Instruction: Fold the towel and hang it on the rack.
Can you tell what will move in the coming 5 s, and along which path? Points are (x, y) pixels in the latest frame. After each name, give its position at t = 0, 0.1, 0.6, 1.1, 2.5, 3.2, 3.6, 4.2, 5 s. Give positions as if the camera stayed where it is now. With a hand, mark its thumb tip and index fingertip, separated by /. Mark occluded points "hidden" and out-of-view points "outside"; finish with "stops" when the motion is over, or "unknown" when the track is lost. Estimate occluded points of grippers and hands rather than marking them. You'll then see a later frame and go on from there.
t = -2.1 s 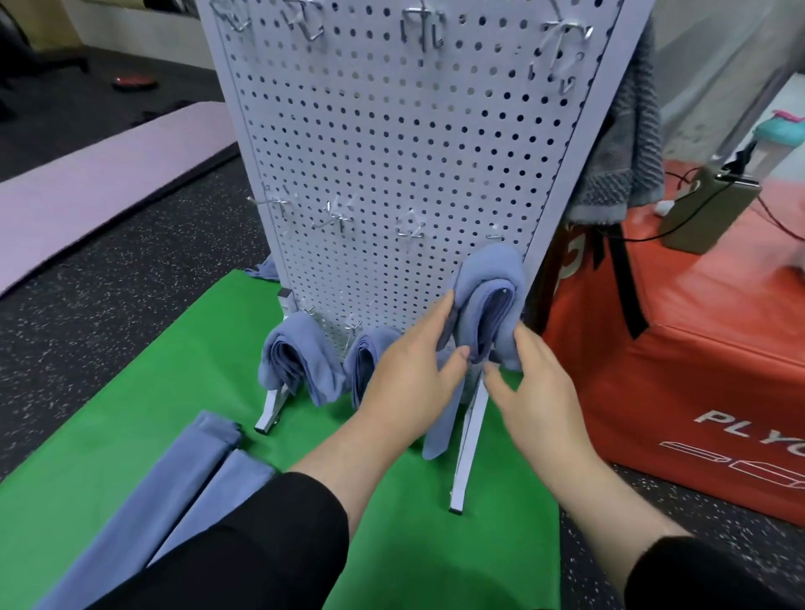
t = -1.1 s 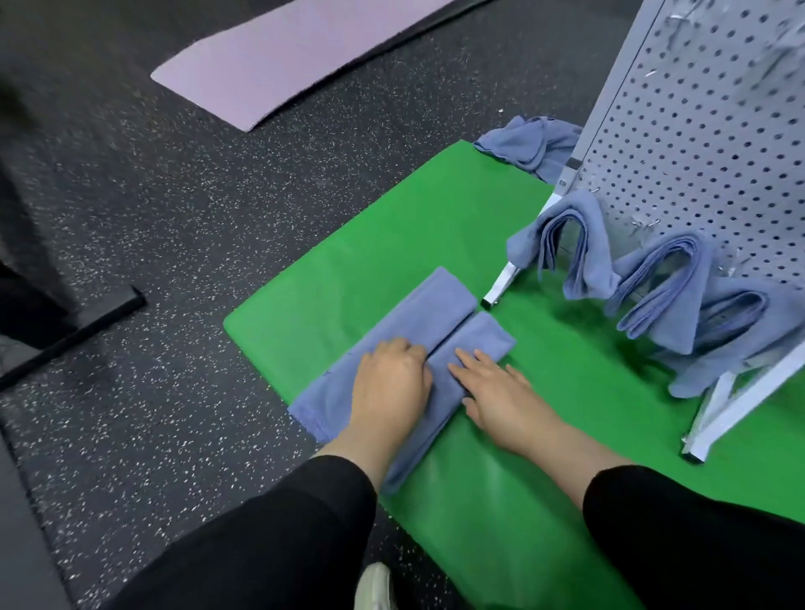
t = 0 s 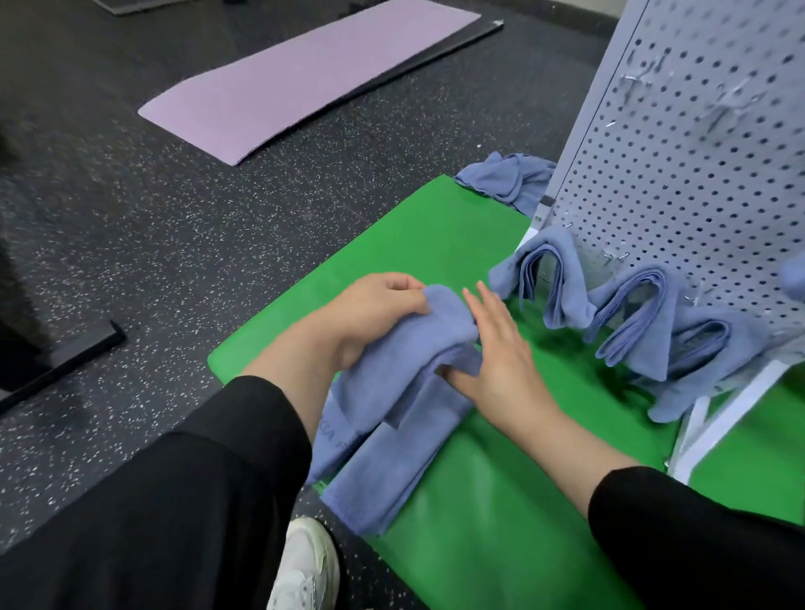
blue folded towel: (405, 350) (419, 338) (538, 314) (642, 292) outside (770, 210) (789, 206) stops
blue folded towel: (396, 459) (396, 459) (396, 459) (396, 459) (396, 459) hidden hidden (431, 428) (489, 383)
left hand: (434, 312)/(433, 304) (448, 300)/(447, 294) (513, 293)/(516, 253) (594, 303)/(611, 251) outside (724, 224)/(743, 176) (618, 254)/(617, 232) (410, 408)/(395, 414) (497, 340)/(501, 349)
right hand: (440, 369)/(464, 293) (461, 348)/(474, 282) (553, 302)/(571, 303) (661, 288)/(694, 293) outside (788, 233)/(792, 241) (630, 331)/(629, 329) (447, 418)/(431, 391) (530, 376)/(528, 337)

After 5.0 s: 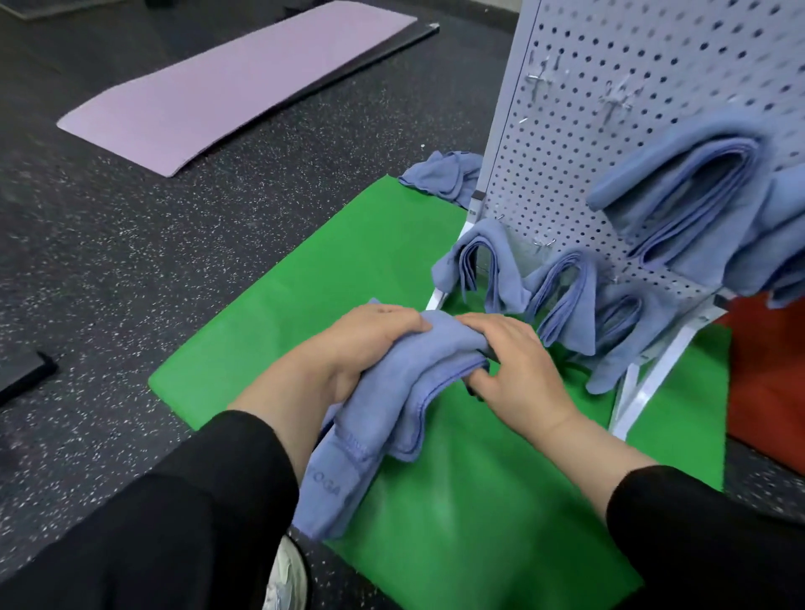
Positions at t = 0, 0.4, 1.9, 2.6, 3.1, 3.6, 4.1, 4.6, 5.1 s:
blue folded towel: (409, 371) (423, 351) (572, 171) (658, 40) (618, 125) (595, 146) stops
blue folded towel: (330, 484) (330, 484) (330, 484) (330, 484) (330, 484) (328, 414) (327, 361) (310, 376) (326, 307)
left hand: (429, 330)/(432, 339) (439, 319)/(452, 315) (504, 188)/(525, 132) (573, 100)/(588, 87) (586, 135)/(609, 98) (485, 154)/(488, 121) (326, 370)/(318, 366) (326, 356)/(314, 363) (343, 277)/(349, 281)
right hand: (463, 362)/(460, 325) (483, 354)/(486, 284) (614, 178)/(605, 174) (724, 33)/(686, 37) (613, 129)/(643, 113) (558, 116)/(579, 31) (371, 398)/(363, 365) (359, 390)/(354, 338) (402, 303)/(394, 275)

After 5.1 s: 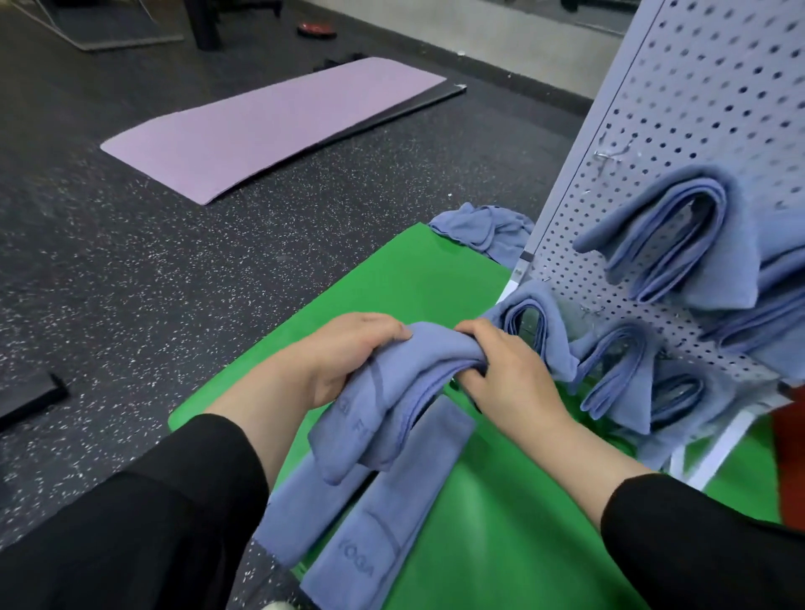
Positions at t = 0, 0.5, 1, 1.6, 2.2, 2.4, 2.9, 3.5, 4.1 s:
blue folded towel: (402, 377) (517, 292) (595, 177) (652, 96) (626, 184) (628, 190) (588, 195) stops
blue folded towel: (390, 509) (390, 509) (390, 509) (390, 509) (390, 509) (390, 509) (390, 509) (411, 497) (441, 505)
left hand: (406, 337)/(411, 342) (522, 314)/(485, 240) (531, 198)/(556, 154) (610, 94)/(636, 71) (592, 145)/(616, 132) (593, 164)/(610, 124) (507, 195)/(511, 161) (385, 489)/(375, 490) (458, 447)/(448, 448)
right hand: (463, 369)/(455, 338) (528, 281)/(552, 287) (647, 187)/(638, 164) (696, 123)/(683, 125) (639, 153)/(681, 143) (636, 162)/(681, 154) (611, 149)/(605, 132) (437, 495)/(416, 457) (477, 490)/(471, 400)

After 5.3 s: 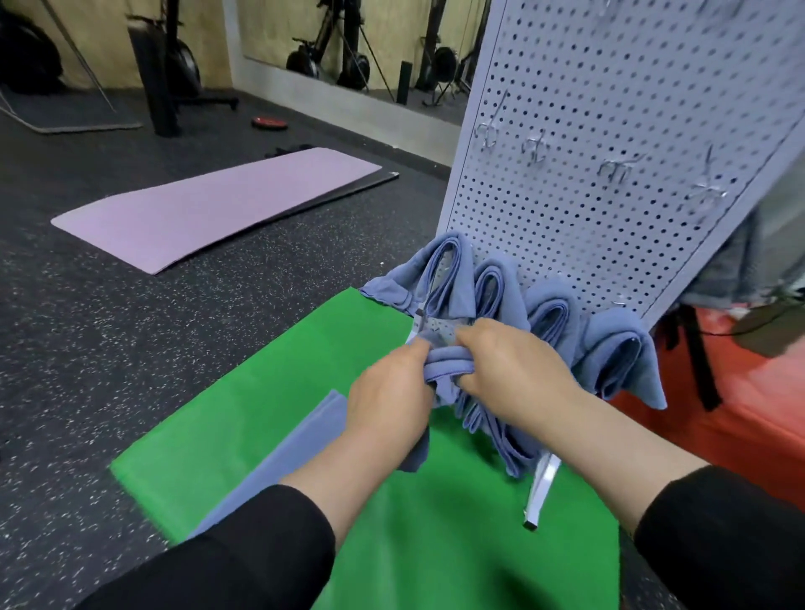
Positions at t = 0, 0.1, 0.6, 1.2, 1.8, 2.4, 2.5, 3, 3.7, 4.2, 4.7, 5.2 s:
blue folded towel: (447, 371) (456, 347) (621, 234) (722, 123) (685, 197) (676, 203) (679, 209) stops
blue folded towel: (283, 459) (283, 459) (283, 459) (283, 459) (283, 459) (283, 459) (283, 459) (283, 459) (306, 469) (338, 421) (466, 335) (490, 272)
left hand: (419, 381)/(432, 354) (427, 358)/(441, 332) (560, 244)/(585, 212) (668, 167)/(670, 187) (675, 203)/(667, 220) (656, 253)/(637, 209) (614, 251)/(597, 216) (279, 428)/(275, 422) (283, 458)/(274, 462) (342, 374)/(335, 370) (451, 343)/(455, 299) (440, 284)/(458, 238)
right hand: (460, 368)/(472, 359) (479, 353)/(488, 344) (702, 239)/(692, 221) outside (744, 219)/(748, 217) (702, 207)/(744, 153) (660, 210)/(678, 163) (350, 444)/(349, 413) (315, 467)/(305, 438) (370, 404)/(367, 365) (471, 309)/(484, 309) (516, 256)/(525, 262)

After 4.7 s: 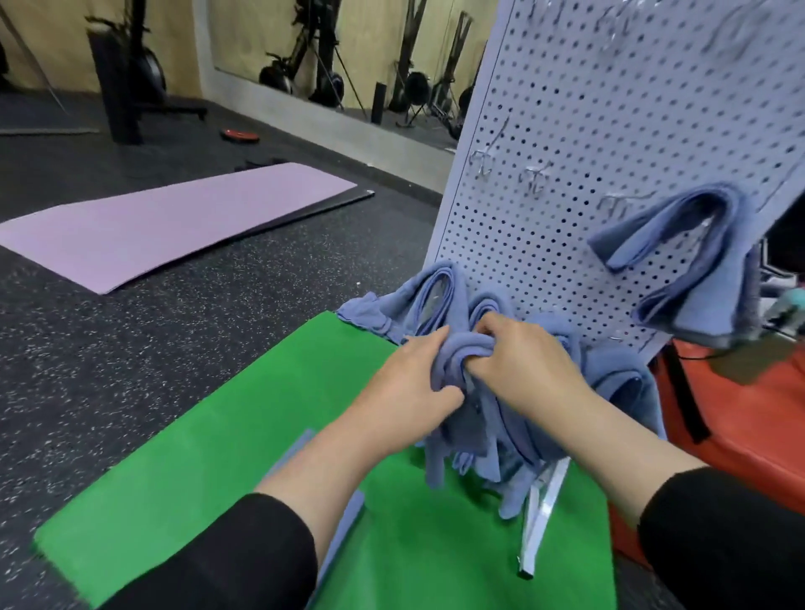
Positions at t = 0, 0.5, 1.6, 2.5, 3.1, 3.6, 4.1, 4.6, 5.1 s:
blue folded towel: (459, 371) (490, 304) (534, 217) (519, 232) stops
blue folded towel: (292, 455) (292, 455) (292, 455) (292, 455) (235, 517) (230, 523) (328, 397) (489, 294) (500, 167)
left hand: (454, 391)/(456, 339) (442, 326)/(462, 275) (513, 185)/(532, 181) (249, 442)/(252, 433) (238, 525)/(224, 528) (260, 502)/(253, 499) (335, 380)/(332, 379) (482, 330)/(462, 262) (422, 208)/(452, 170)
right hand: (475, 352)/(489, 352) (527, 297)/(538, 304) (559, 173)/(557, 164) (338, 451)/(333, 428) (272, 523)/(257, 493) (281, 531)/(263, 466) (380, 397)/(366, 372) (486, 296)/(507, 302) (516, 204)/(518, 206)

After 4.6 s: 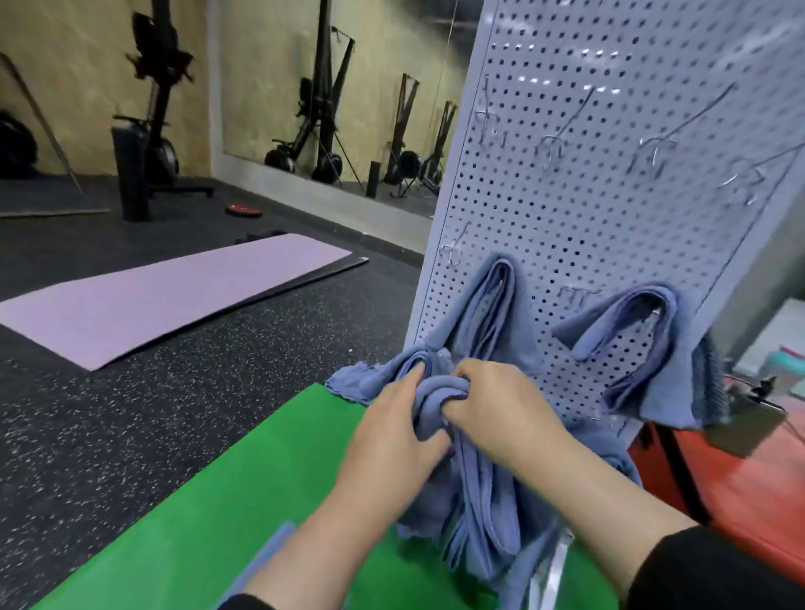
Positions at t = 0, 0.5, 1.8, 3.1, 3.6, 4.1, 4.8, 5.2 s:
blue folded towel: (440, 405) (438, 297) (456, 283) (436, 262) (436, 275) stops
left hand: (446, 429)/(427, 358) (384, 314)/(410, 280) (436, 260)/(437, 222) (438, 306)/(435, 287) (390, 363)/(406, 353) outside outside (330, 606)/(327, 604)
right hand: (450, 392)/(469, 399) (469, 309)/(472, 310) (448, 249)/(472, 260) (450, 308)/(449, 299) (426, 405)/(412, 387) outside outside outside/(366, 574)

